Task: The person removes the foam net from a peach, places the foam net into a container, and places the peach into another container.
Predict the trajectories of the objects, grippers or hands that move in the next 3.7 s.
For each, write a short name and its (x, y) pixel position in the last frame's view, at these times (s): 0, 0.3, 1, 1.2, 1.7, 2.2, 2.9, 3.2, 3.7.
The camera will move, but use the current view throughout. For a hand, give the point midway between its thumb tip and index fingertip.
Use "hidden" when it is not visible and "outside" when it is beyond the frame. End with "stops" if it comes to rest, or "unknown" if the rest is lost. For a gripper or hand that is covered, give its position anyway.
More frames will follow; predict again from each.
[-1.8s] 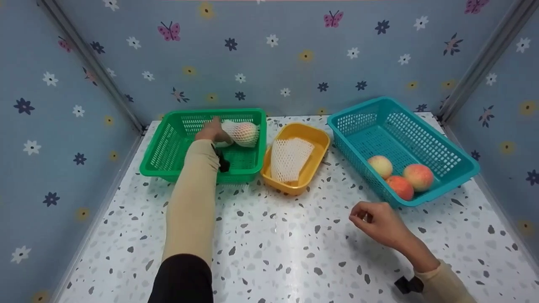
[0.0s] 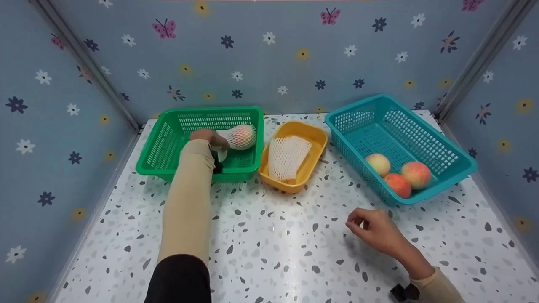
pale yellow peach: hidden (216, 152) (211, 146) (209, 140) (215, 137) (251, 184) (291, 212) (300, 214) (306, 217)
white foam net: (220, 152) (218, 156) (205, 150) (202, 146) (211, 143) (250, 187) (291, 214) (293, 219) (297, 222)
left hand: (215, 144) (211, 144) (201, 127) (200, 130) (208, 131) (242, 180) (287, 204) (296, 206) (307, 208)
right hand: (340, 221) (340, 222) (337, 223) (335, 222) (334, 221) (331, 222) stops

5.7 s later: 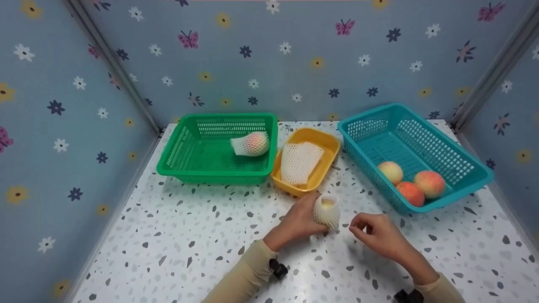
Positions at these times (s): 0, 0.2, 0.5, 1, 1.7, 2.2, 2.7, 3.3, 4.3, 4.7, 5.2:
white foam net: (327, 211) (326, 211) (326, 212) (325, 212) (322, 213) (321, 213) (321, 215) (323, 213) (328, 198) (328, 183) (321, 155)
left hand: (321, 208) (322, 208) (322, 207) (320, 206) (301, 211) (301, 214) (301, 216) (300, 216) (299, 216) (298, 217) (295, 216)
right hand: (343, 225) (343, 226) (342, 226) (346, 214) (332, 195) (318, 197) (321, 201) (321, 195) (333, 181) (334, 170) (326, 149)

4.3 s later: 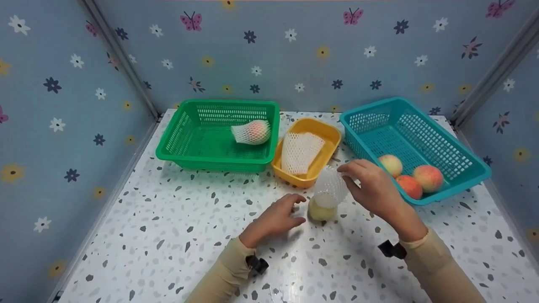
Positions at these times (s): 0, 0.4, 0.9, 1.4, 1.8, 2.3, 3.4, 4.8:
white foam net: (329, 187) (331, 172) (324, 145) (313, 141) (308, 145) (309, 147) (314, 150) (313, 150)
left hand: (299, 205) (298, 206) (294, 205) (293, 204) (291, 205) (292, 205) (291, 204) (286, 207)
right hand: (335, 171) (337, 160) (329, 139) (315, 127) (306, 141) (303, 148) (298, 160) (300, 161)

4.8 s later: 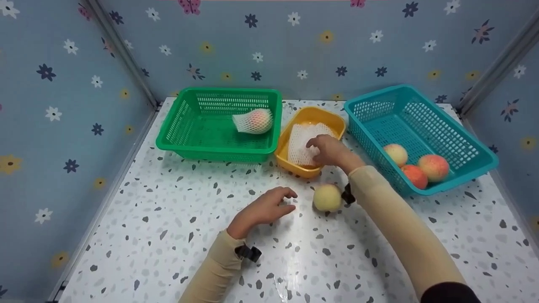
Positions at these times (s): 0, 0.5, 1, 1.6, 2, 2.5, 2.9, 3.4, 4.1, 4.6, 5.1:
pale yellow peach: (327, 199) (327, 199) (327, 199) (327, 199) (327, 199) (326, 199) (327, 199) (338, 197) (388, 163) (409, 144) (419, 139)
left hand: (290, 198) (292, 197) (286, 201) (283, 203) (284, 206) stops
right hand: (303, 151) (314, 145) (337, 174) (341, 192) (323, 195) (317, 198) (319, 197) (330, 196) (381, 161) (401, 141) (410, 134)

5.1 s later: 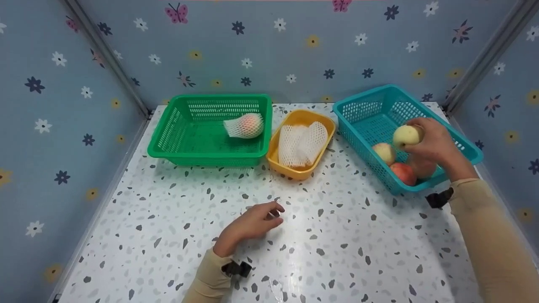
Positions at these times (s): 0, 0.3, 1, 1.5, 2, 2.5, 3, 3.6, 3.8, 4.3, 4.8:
right hand: (397, 132) (398, 132) (397, 136) (395, 135) (394, 137) (386, 142) (387, 142) (394, 137) (397, 133) (393, 133) (361, 167)

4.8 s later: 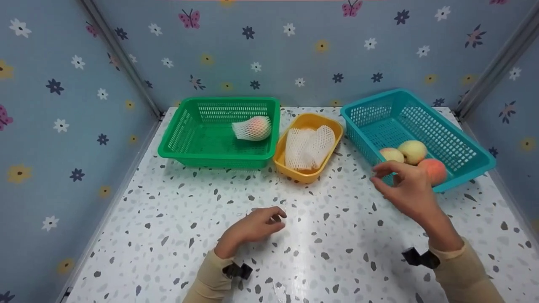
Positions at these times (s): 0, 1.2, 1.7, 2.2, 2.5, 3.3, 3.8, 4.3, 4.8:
pink peach in white foam net: (256, 128) (256, 128) (256, 128) (259, 126) (259, 128) (256, 122) (257, 125) (264, 146) (296, 189)
left hand: (279, 217) (246, 123) (243, 112) (249, 116) (250, 122) (251, 121) (251, 119) (256, 145) (286, 185)
right hand: (367, 171) (340, 220) (335, 224) (338, 230) (341, 230) (338, 230) stops

